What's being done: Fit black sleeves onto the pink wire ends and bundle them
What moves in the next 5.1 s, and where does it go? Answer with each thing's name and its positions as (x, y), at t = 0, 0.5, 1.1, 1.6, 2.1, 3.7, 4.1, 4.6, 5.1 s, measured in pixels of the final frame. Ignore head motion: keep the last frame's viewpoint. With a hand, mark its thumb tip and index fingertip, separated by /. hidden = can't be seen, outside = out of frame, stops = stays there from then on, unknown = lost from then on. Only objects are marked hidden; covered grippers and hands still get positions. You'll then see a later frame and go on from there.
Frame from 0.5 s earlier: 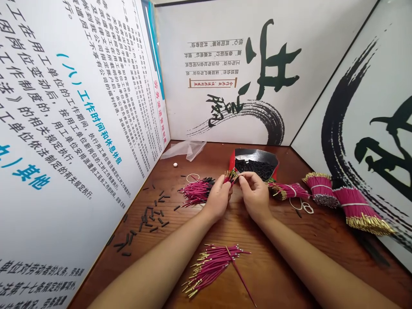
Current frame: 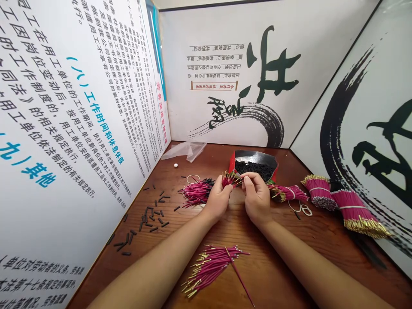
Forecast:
right hand: (246, 176)/(240, 178) (246, 175)/(242, 177) (245, 174)/(241, 176) (244, 175)/(240, 176) (238, 177)/(241, 176) (238, 182)/(233, 174) stops

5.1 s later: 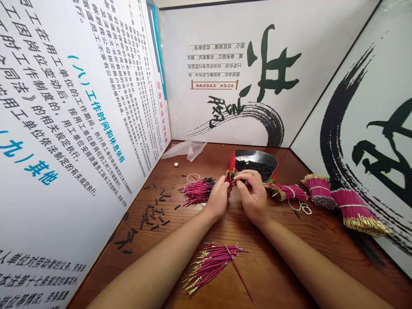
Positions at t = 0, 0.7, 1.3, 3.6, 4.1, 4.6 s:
right hand: (239, 181)/(235, 181) (242, 181)/(237, 178) (245, 182)/(244, 179) (248, 179)/(246, 183) (246, 180)/(243, 183) (236, 178)/(239, 173)

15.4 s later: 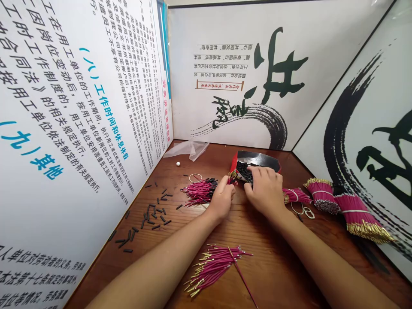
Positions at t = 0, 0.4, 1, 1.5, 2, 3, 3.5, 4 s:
right hand: (249, 181)/(248, 169) (242, 188)/(243, 185) (244, 187)/(244, 187) (242, 188)/(244, 187) (241, 187)/(240, 181) (244, 185)/(243, 173) (245, 180)/(241, 172) (245, 174)/(244, 170)

